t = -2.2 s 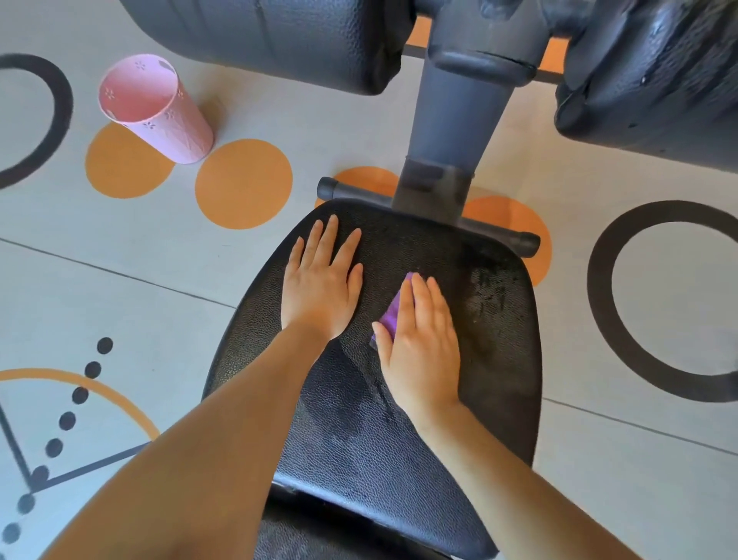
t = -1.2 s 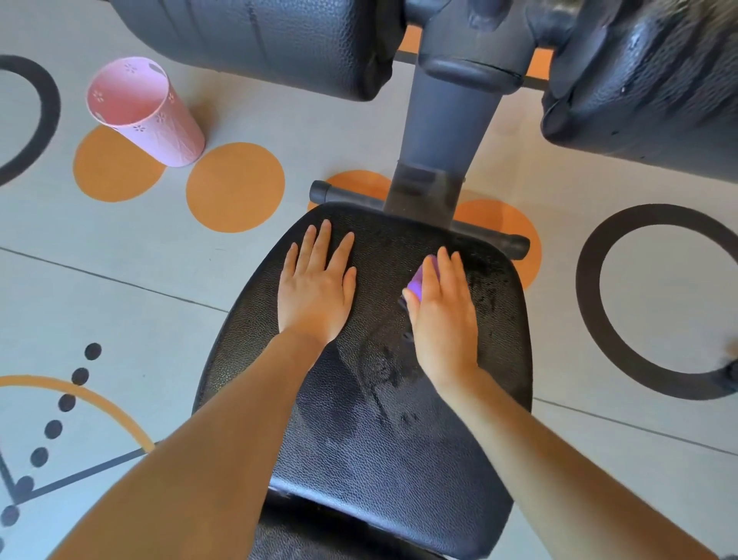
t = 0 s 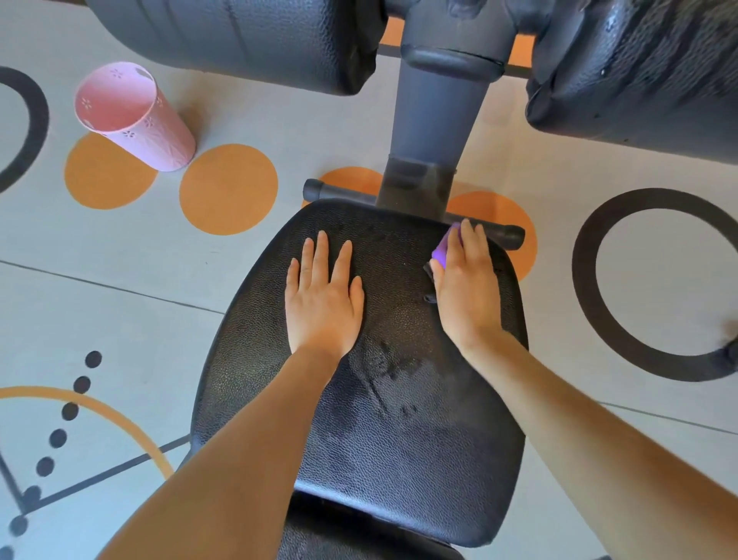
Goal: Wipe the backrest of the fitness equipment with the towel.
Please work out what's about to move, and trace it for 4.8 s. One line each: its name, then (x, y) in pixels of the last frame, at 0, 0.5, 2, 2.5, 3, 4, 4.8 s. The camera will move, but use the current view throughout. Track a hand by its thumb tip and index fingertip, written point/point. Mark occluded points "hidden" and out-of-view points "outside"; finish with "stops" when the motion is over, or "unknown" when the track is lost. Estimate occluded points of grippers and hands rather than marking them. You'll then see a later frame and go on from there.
purple towel: (443, 251) (453, 260) (492, 339) (495, 337) (483, 415) (421, 341) (389, 330)
left hand: (353, 277)/(341, 244) (353, 277)/(341, 245) (343, 350)/(341, 313) (344, 369)/(340, 327) (345, 370)/(341, 329) (312, 385)/(311, 341) (312, 385)/(312, 343)
right hand: (435, 265)/(460, 233) (450, 277)/(473, 245) (480, 346)/(502, 312) (489, 338)/(511, 307) (475, 418)/(498, 389) (418, 345)/(439, 310) (388, 335)/(406, 298)

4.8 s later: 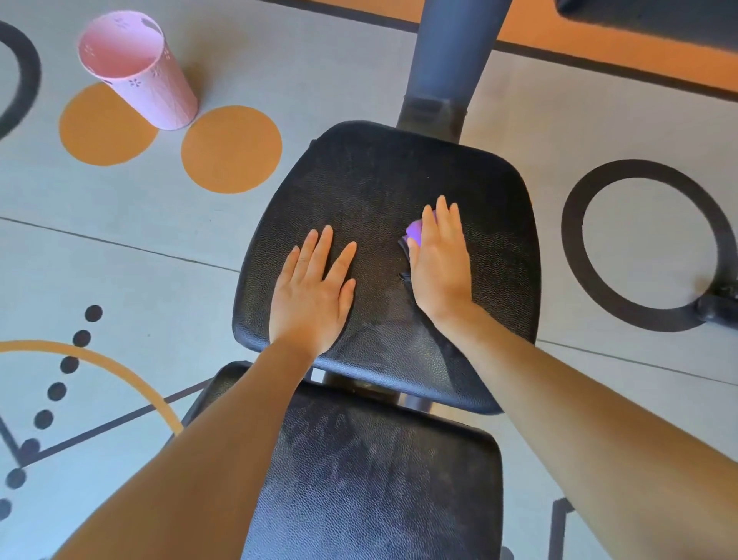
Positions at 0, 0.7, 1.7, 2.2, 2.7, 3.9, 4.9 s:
purple towel: (414, 236) (387, 233) (374, 318) (404, 299) (407, 360) (446, 358) (448, 379)
left hand: (347, 277)/(344, 244) (346, 276)/(344, 245) (333, 294)/(332, 265) (343, 296)/(334, 265) stops
right hand: (414, 239)/(430, 206) (386, 241)/(404, 208) (375, 326)/(393, 292) (410, 305)/(425, 272) (406, 369)/(420, 335) (442, 362)/(464, 334) (454, 372)/(461, 347)

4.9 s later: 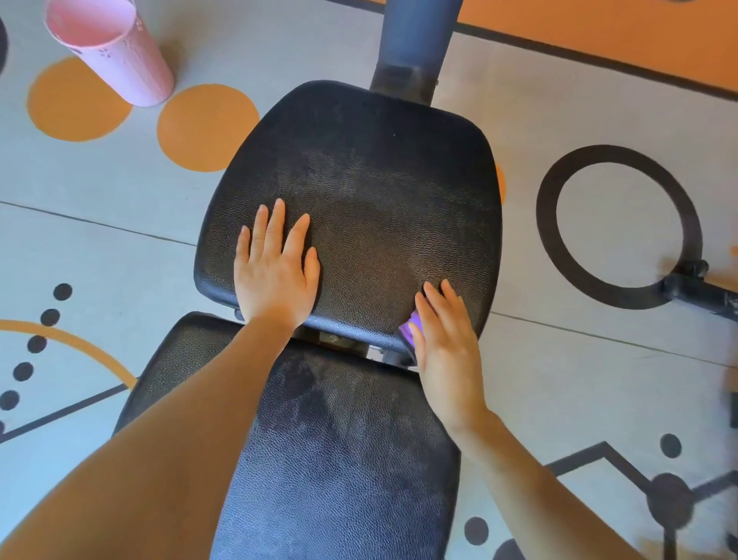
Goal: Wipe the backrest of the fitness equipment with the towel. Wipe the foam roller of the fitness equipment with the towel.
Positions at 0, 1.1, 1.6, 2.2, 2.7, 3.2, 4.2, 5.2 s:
purple towel: (412, 329) (500, 236) (496, 131) (498, 196) (493, 171) (493, 276) (597, 247) outside
left hand: (307, 246)/(298, 217) (385, 212)/(388, 186) (441, 166)/(434, 136) (441, 166)/(434, 136) (440, 168)/(433, 137) (434, 218)/(427, 193) (479, 176)/(469, 126) outside
right hand: (417, 322)/(424, 298) (516, 214)/(510, 202) (519, 109)/(506, 107) (488, 190)/(492, 174) (482, 167)/(476, 153) (483, 271)/(504, 245) (587, 239)/(608, 207) outside

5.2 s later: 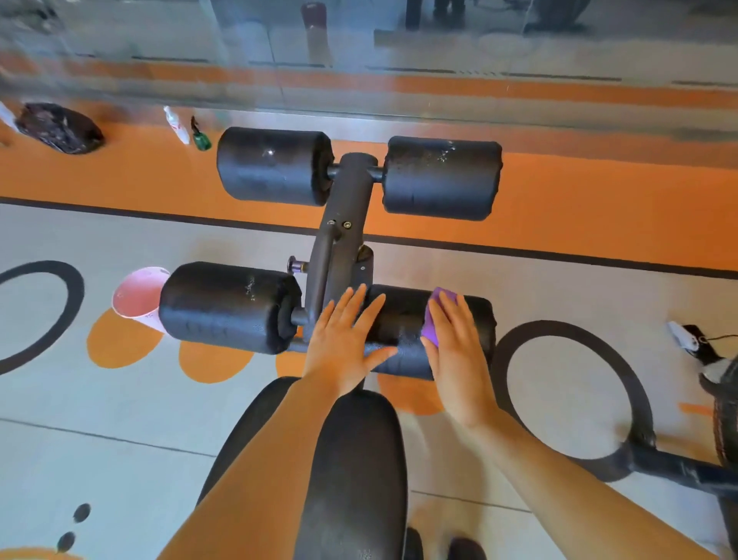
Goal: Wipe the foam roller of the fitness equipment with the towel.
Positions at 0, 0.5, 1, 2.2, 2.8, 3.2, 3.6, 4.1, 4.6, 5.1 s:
purple towel: (432, 320) (419, 308) (413, 312) (444, 307) (434, 317) (425, 311) (416, 296) (419, 326) (441, 331) (409, 312)
left hand: (393, 343)/(379, 292) (401, 339)/(385, 296) (401, 338)/(387, 296) (402, 341)/(386, 297) (402, 332)/(386, 292) (401, 323)/(387, 285) (403, 329)/(388, 295) (402, 340)/(386, 298) (451, 353)/(440, 304) (408, 323)/(403, 300)
right hand: (426, 343)/(435, 301) (413, 327)/(420, 297) (410, 318)/(419, 294) (434, 313)/(446, 287) (433, 324)/(444, 300) (425, 321)/(437, 300) (411, 293)/(418, 285) (415, 353)/(421, 308) (456, 309)/(460, 297) (460, 307)/(463, 300)

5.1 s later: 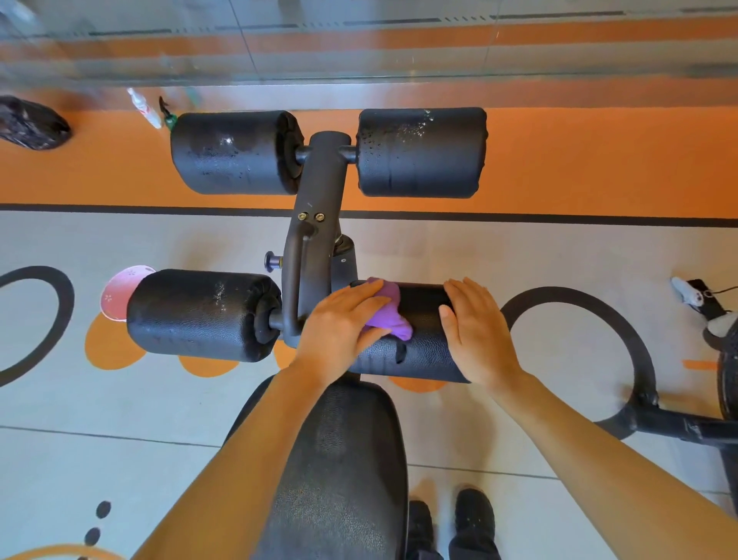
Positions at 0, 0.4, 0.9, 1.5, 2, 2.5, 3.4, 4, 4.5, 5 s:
purple towel: (390, 312) (395, 315) (394, 299) (396, 301) (388, 315) (402, 319) (351, 295) (170, 290) (191, 300) (209, 293)
left hand: (389, 324)/(383, 298) (403, 328)/(394, 297) (392, 299)/(385, 286) (398, 299)/(395, 284) (391, 326)/(388, 298) (405, 334)/(402, 304) (348, 295)/(347, 271) (161, 290)/(159, 270) (184, 298)/(193, 284) (209, 297)/(214, 280)
right hand: (445, 302)/(450, 290) (428, 300)/(436, 290) (434, 299)/(438, 286) (433, 309)/(438, 289) (433, 292)/(436, 288) (434, 286)/(434, 293) (426, 299)/(436, 293) (236, 302)/(247, 273) (218, 328)/(239, 276) (223, 333)/(247, 282)

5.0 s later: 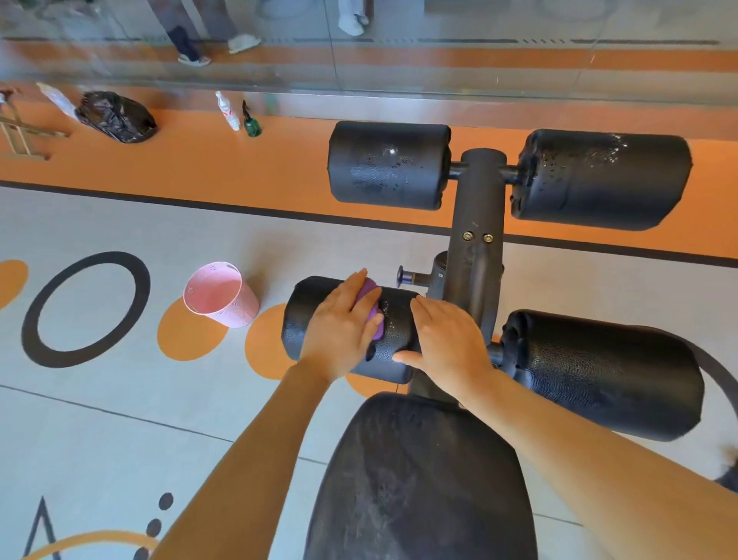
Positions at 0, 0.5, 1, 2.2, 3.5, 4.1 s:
purple towel: (370, 307) (379, 310) (376, 315) (329, 291) (359, 293) (316, 291)
left hand: (376, 312)/(370, 293) (380, 314)/(376, 297) (382, 317)/(379, 300) (333, 292)/(331, 281) (361, 291)/(356, 281) (322, 296)/(317, 280)
right hand: (390, 352)/(411, 300) (401, 377)/(425, 319) (401, 359)/(429, 304) (404, 361)/(428, 308) (397, 361)/(420, 309) (402, 375)/(420, 311)

